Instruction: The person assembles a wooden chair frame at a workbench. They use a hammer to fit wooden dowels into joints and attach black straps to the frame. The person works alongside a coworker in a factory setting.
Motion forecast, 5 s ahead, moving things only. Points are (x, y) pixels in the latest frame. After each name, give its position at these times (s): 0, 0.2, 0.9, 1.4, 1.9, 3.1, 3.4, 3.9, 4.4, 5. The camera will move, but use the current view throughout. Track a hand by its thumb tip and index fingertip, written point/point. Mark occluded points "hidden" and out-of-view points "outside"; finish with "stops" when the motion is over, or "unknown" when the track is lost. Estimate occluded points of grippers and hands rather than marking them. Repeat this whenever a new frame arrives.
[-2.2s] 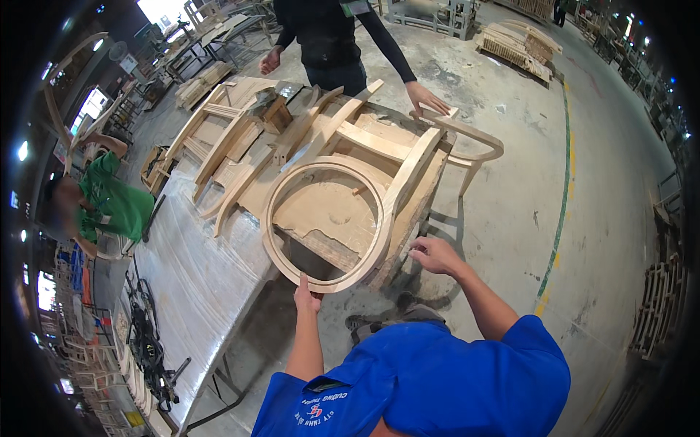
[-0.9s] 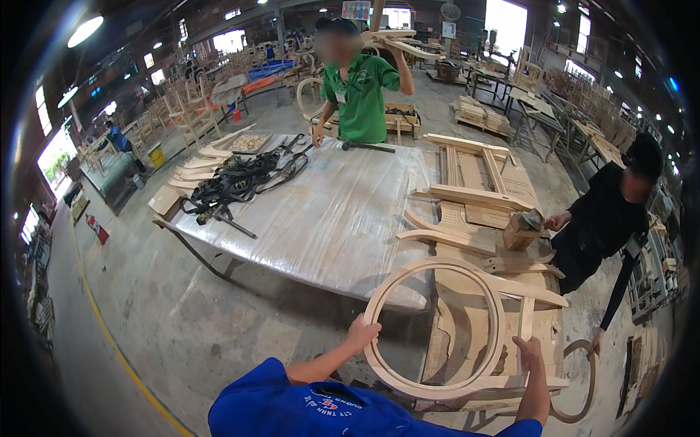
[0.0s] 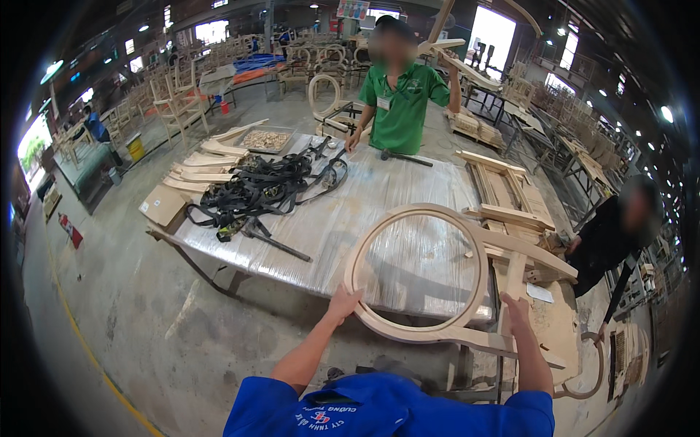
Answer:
wooden chair back frame with round ring: (479, 279) (464, 268) (408, 226) (361, 205) (366, 207) (372, 178) (373, 177) (377, 168) stops
wooden chair front leg and seat rail assembly: (444, 16) (444, 16) (444, 16) (444, 16) (444, 16) (444, 16) (444, 16) (487, 94) (482, 124) (482, 137)
left hand: (364, 289)/(354, 284) (349, 274)/(339, 270) (313, 220)/(309, 220) (278, 203)/(272, 203) (284, 204)/(275, 201) (304, 182)/(300, 189) (306, 181)/(299, 186) (310, 201)/(307, 204) (311, 217)/(309, 221) (326, 211)/(323, 210)
right hand: (501, 293)/(507, 295) (485, 280)/(490, 284) (427, 226)/(432, 233) (381, 207)/(387, 214) (382, 212)/(394, 218) (438, 229)/(440, 230) (462, 192)/(481, 191) (417, 186)/(436, 187) (400, 203)/(414, 202) (408, 210)/(421, 209)

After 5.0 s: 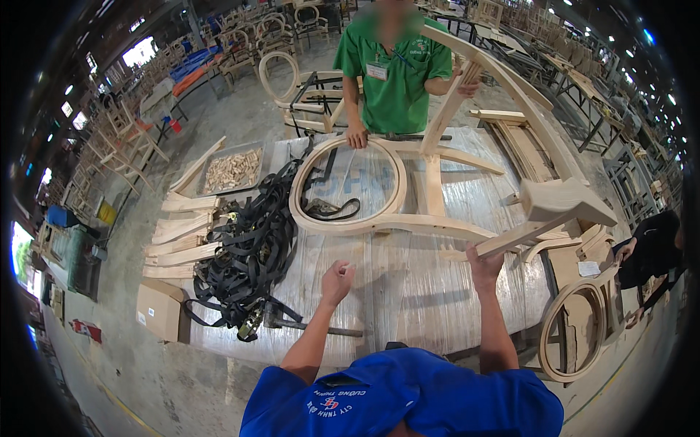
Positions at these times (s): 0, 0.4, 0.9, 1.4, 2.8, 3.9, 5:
wooden chair front leg and seat rail assembly: (538, 122) (530, 126) (529, 132) (524, 129) (499, 99) (551, 134) (515, 92)
left hand: (356, 265)/(348, 261) (396, 243)/(390, 226) (420, 254)/(421, 217) (416, 252)/(415, 214) (242, 198)/(228, 190) (416, 253)/(417, 212) (416, 258)/(411, 218)
right hand: (467, 245)/(480, 238) (462, 249)/(474, 247) (460, 252)/(469, 251) (448, 257)/(468, 242) (461, 265)/(471, 265) (461, 266)/(474, 265) (456, 240)/(467, 232)

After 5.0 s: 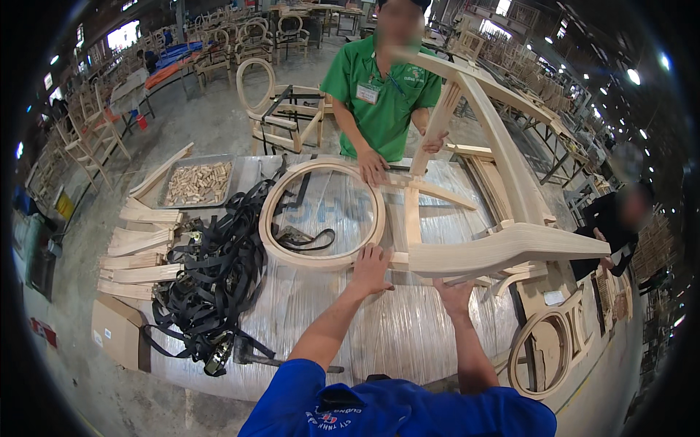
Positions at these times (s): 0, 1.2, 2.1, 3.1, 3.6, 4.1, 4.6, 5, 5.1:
wooden chair front leg and seat rail assembly: (505, 147) (491, 131) (505, 159) (497, 142) (485, 126) (495, 132) (506, 145) stops
black rubber mallet: (279, 364) (279, 364) (279, 364) (279, 364) (279, 364) (279, 364) (279, 364) (294, 367) (302, 371)
left hand: (394, 288)/(390, 250) (404, 286)/(397, 249) (404, 269)/(397, 250) (421, 280)/(397, 253) (423, 277)/(407, 256) (415, 273)/(403, 249) (280, 357)/(258, 358) (281, 353)/(282, 364) (281, 352)/(285, 363)
right hand: (436, 272)/(444, 265) (433, 263)/(441, 263) (432, 273)/(444, 271) (437, 265)/(448, 263) (433, 261)/(445, 257) (425, 258)/(437, 252) (421, 253)/(435, 245) stops

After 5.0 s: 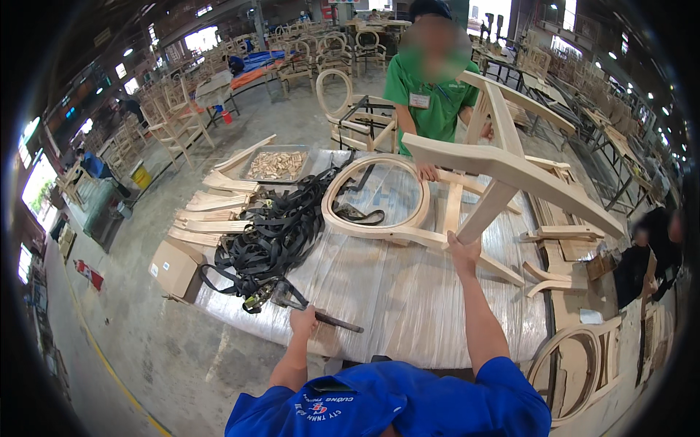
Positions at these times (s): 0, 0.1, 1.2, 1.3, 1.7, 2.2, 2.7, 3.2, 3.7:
wooden chair back frame with round ring: (423, 204) (423, 204) (423, 204) (410, 204) (405, 168) (382, 111) (362, 117) (352, 108) (360, 113)
wooden chair front leg and seat rail assembly: (506, 126) (504, 126) (508, 136) (508, 132) (554, 131) (573, 147) (523, 190) (504, 172) (507, 176)
black rubber mallet: (319, 316) (324, 319) (393, 330) (392, 332) (404, 349) (399, 339) (396, 336) (384, 324) (384, 324)
left hand: (313, 303)/(311, 313) (313, 301)/(313, 312) (444, 259)/(440, 223) (474, 240)/(471, 196) (529, 233)/(528, 217) (533, 239)/(525, 218) (495, 260)/(493, 240) (335, 159)/(333, 155) (342, 137)/(365, 137)
right hand: (448, 232)/(464, 225) (448, 237)/(468, 230) (386, 339)/(396, 334) (385, 339)/(394, 337) (399, 349)/(401, 357) (391, 341)/(400, 347) (371, 334)/(378, 329) (423, 321)/(428, 319) (547, 265)/(553, 255)

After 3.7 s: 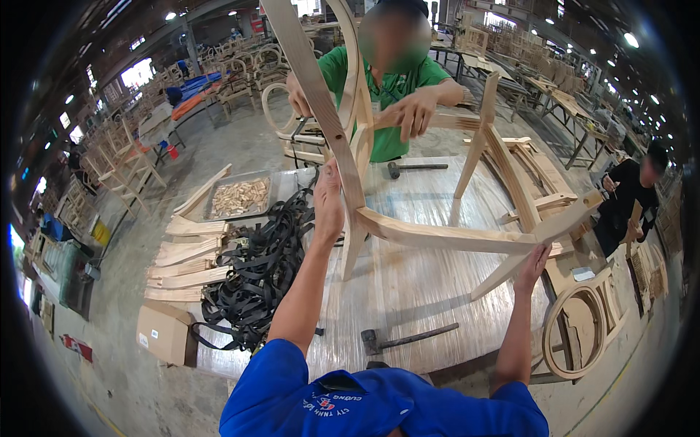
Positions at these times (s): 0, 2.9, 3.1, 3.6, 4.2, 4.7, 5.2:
wooden chair back frame with round ring: (348, 137) (351, 147) (340, 135) (346, 153) (350, 156) stops
left hand: (327, 166)/(348, 159) outside (246, 423)/(204, 402) (355, 327)/(352, 331) (371, 348)/(364, 349) (374, 343)/(364, 342) (374, 344)/(363, 342)
right hand: (543, 245)/(544, 233) (542, 242)/(535, 234) (547, 243)/(542, 236) (553, 243)/(549, 238) (541, 245)/(531, 236) (536, 241)/(525, 234) (504, 274)/(508, 268)

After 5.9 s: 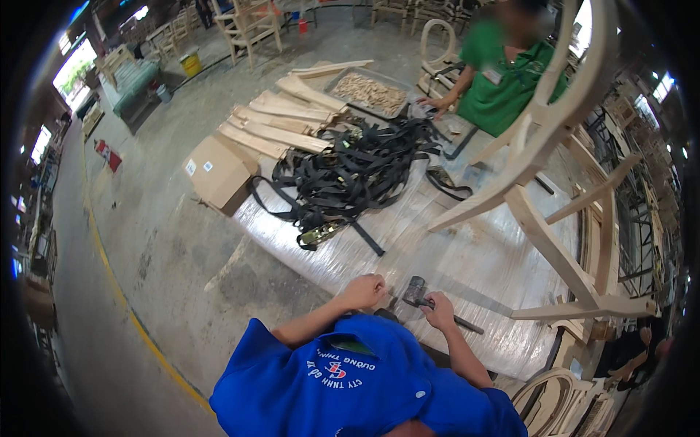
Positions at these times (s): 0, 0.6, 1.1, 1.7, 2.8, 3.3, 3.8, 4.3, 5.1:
black rubber mallet: (437, 310) (397, 296) (398, 298) (395, 298) (412, 292) (432, 296) (442, 299) hidden hidden
pair of curved wooden armrest pieces: hidden hidden hidden hidden (578, 319) (579, 320) (578, 313) (549, 269) (546, 262)
left hand: (388, 290)/(382, 286) (351, 233)/(346, 233) (333, 178)/(333, 182) (312, 140)/(312, 147) (403, 280)/(402, 270) (434, 300)/(435, 287) (476, 293)/(474, 283) (486, 305)/(485, 293) (467, 299)/(463, 293)
right hand: (420, 308)/(425, 298) (380, 297)/(388, 288) (386, 301)/(393, 293) (386, 302)/(392, 295) (489, 333)/(491, 332) (566, 321)/(570, 312) (558, 314)/(560, 308) (522, 255)/(526, 246) (525, 243)/(527, 243)

